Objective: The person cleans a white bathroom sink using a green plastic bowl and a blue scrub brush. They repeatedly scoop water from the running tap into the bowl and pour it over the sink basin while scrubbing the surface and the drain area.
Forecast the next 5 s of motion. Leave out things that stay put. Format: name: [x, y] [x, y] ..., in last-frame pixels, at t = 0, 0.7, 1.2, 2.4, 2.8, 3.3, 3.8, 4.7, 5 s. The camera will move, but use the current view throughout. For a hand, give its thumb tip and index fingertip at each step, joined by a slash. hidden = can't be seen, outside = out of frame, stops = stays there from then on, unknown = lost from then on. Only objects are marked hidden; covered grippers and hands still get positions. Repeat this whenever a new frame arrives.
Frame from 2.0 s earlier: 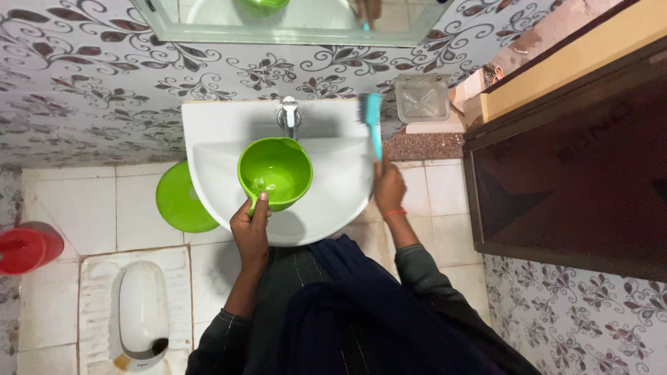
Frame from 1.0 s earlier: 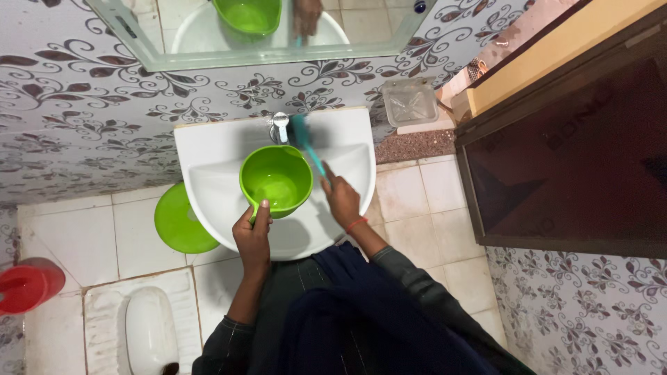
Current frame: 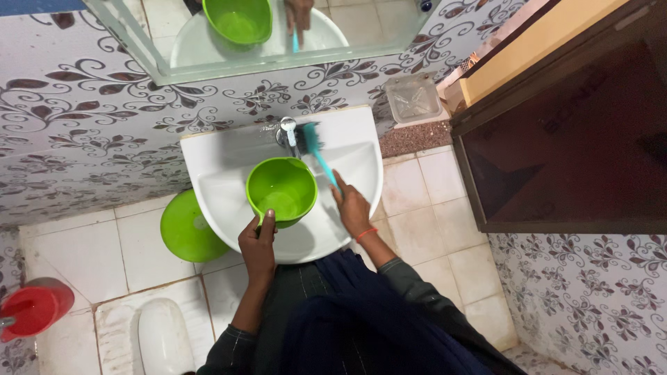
green plastic mug with handle: [281, 192] [276, 195] [278, 199] [308, 223] [294, 220] [282, 220] [278, 217] [286, 207] [283, 207]
turquoise scrub brush: [322, 162] [377, 194] [378, 169] [377, 177] [336, 242] [367, 209] [369, 209] [369, 191] [307, 239]
left hand: [271, 212]/[279, 226] [265, 213]/[272, 227] [268, 218]/[276, 232] [305, 245]/[313, 252] [288, 244]/[296, 248] [275, 245]/[285, 249] [271, 240]/[282, 247] [278, 231]/[289, 241] [277, 232]/[288, 239]
right hand: [332, 189]/[335, 171] [382, 221]/[388, 204] [383, 195]/[389, 179] [394, 201]/[392, 185] [356, 260]/[352, 244] [385, 232]/[383, 215] [391, 232]/[389, 214] [386, 212]/[385, 199] [327, 250]/[321, 238]

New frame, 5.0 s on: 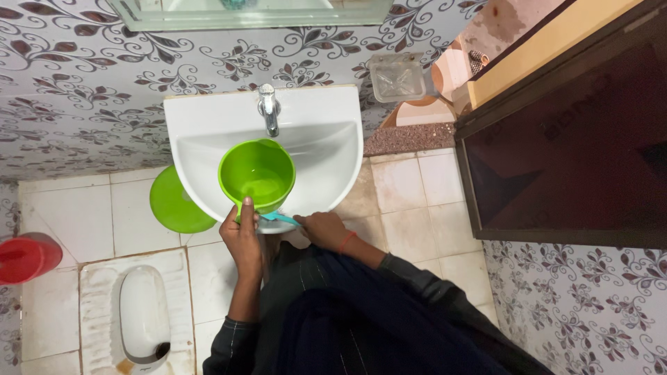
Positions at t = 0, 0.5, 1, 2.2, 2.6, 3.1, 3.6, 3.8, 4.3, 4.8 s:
green plastic mug with handle: [256, 176] [233, 181] [237, 184] [228, 193] [233, 193] [206, 206] [211, 210] [210, 214] [214, 215] [227, 203]
turquoise scrub brush: [286, 219] [303, 208] [317, 188] [275, 206] [315, 182] [273, 206] [277, 203] [267, 196] [296, 203] [285, 193]
left hand: [247, 200]/[258, 209] [227, 207]/[240, 216] [230, 209]/[243, 217] [222, 215]/[235, 224] [224, 214]/[235, 224] [198, 228]/[210, 241] [203, 232]/[214, 242] [201, 236]/[212, 246] [204, 236]/[215, 251] [223, 227]/[235, 235]
right hand: [304, 232]/[300, 219] [324, 206]/[320, 203] [332, 188]/[334, 189] [280, 214]/[281, 208] [326, 193]/[328, 190] [286, 214]/[287, 208] [288, 209]/[288, 203] [271, 203]/[273, 197] [312, 209]/[311, 203] [295, 201]/[298, 198]

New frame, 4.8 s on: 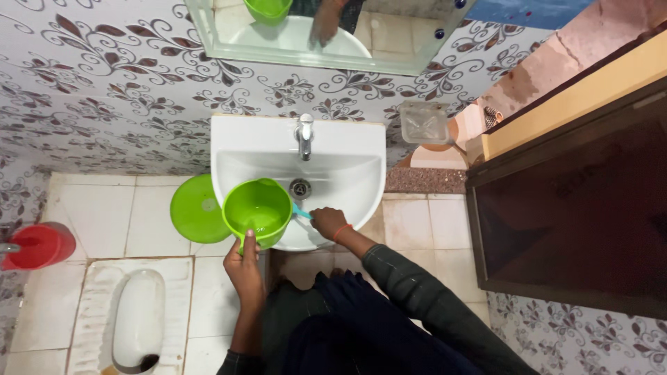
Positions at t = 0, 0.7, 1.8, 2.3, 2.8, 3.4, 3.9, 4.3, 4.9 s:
green plastic mug with handle: [257, 211] [272, 209] [279, 209] [264, 201] [275, 196] [278, 197] [281, 194] [266, 194] [259, 188]
turquoise scrub brush: [302, 214] [304, 219] [326, 225] [311, 222] [317, 218] [329, 200] [332, 196] [324, 204] [312, 216]
left hand: [250, 233]/[259, 243] [266, 230]/[277, 243] [270, 229]/[276, 240] [256, 222]/[264, 236] [268, 217]/[276, 229] [273, 216]/[280, 228] [274, 212]/[281, 224] [256, 212]/[264, 218] [247, 204]/[255, 215]
right hand: [311, 223]/[313, 220] [306, 225]/[301, 216] [329, 228]/[328, 222] [320, 228]/[318, 220] [319, 221]/[321, 218] [335, 203]/[338, 201] [345, 205]/[346, 204] [296, 229]/[308, 234] [313, 222]/[317, 217]

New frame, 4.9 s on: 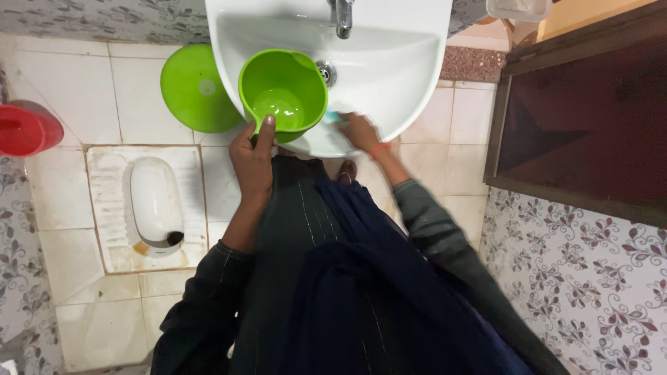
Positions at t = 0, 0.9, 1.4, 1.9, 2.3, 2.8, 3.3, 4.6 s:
green plastic mug with handle: [282, 94] [293, 109] [286, 102] [295, 98] [297, 99] [297, 99] [302, 98] [281, 106]
turquoise scrub brush: [332, 117] [332, 108] [331, 104] [344, 108] [349, 104] [355, 100] hidden [304, 127]
left hand: [270, 118]/[279, 129] [277, 130]/[282, 146] [270, 126]/[277, 140] [280, 123]/[287, 137] [284, 125]/[292, 136] [285, 125]/[292, 138] [288, 125]/[296, 136] [269, 131]/[281, 146]
right hand: [334, 124]/[337, 117] [310, 140]/[315, 141] [340, 121]/[343, 120] [351, 121]/[354, 118] [335, 119]/[338, 119] [366, 120]/[368, 115] [331, 135]/[334, 134] [308, 137]/[309, 123]

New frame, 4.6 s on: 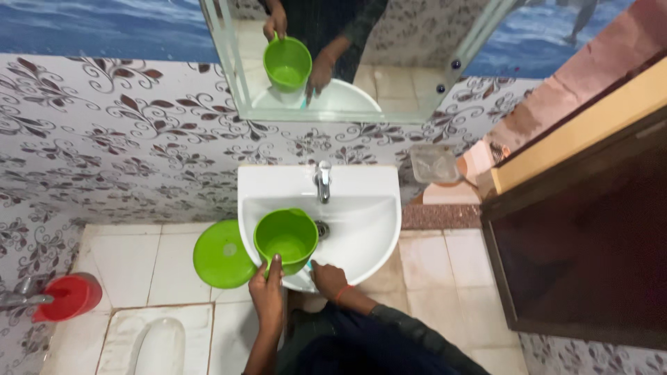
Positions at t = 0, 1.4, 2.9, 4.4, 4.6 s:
green plastic mug with handle: [286, 240] [315, 235] [277, 247] [269, 254] [265, 255]
turquoise scrub brush: [310, 267] [332, 262] [321, 254] [332, 252] [333, 253]
left hand: [276, 257]/[284, 270] [306, 250]/[311, 268] [267, 264]/[276, 277] [257, 270]/[265, 280] [254, 271]/[261, 284]
right hand: [312, 275]/[314, 263] [331, 270]/[333, 262] [322, 259]/[322, 255] [342, 263]/[345, 264] [298, 274]/[304, 277]

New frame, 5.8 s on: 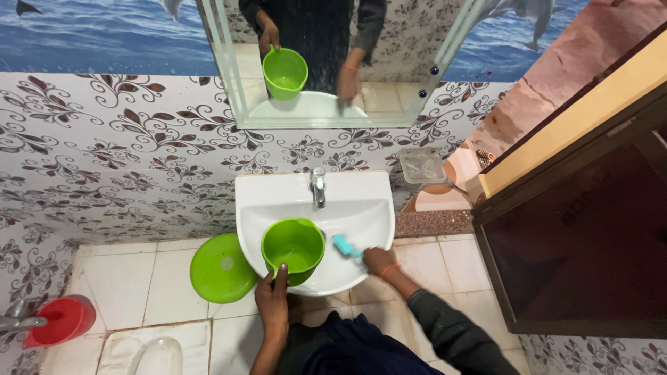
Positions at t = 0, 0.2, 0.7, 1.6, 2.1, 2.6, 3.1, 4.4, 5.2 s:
turquoise scrub brush: [352, 252] [368, 243] [332, 263] [358, 244] [343, 255] [327, 266] [338, 248] [337, 250] [346, 244]
right hand: [367, 263]/[368, 261] [377, 251]/[381, 253] [342, 267]/[345, 270] [368, 257]/[369, 255] [318, 278]/[323, 281] [329, 270]/[332, 269] [344, 259]/[348, 258] [345, 260]/[348, 259] [354, 255]/[357, 255]

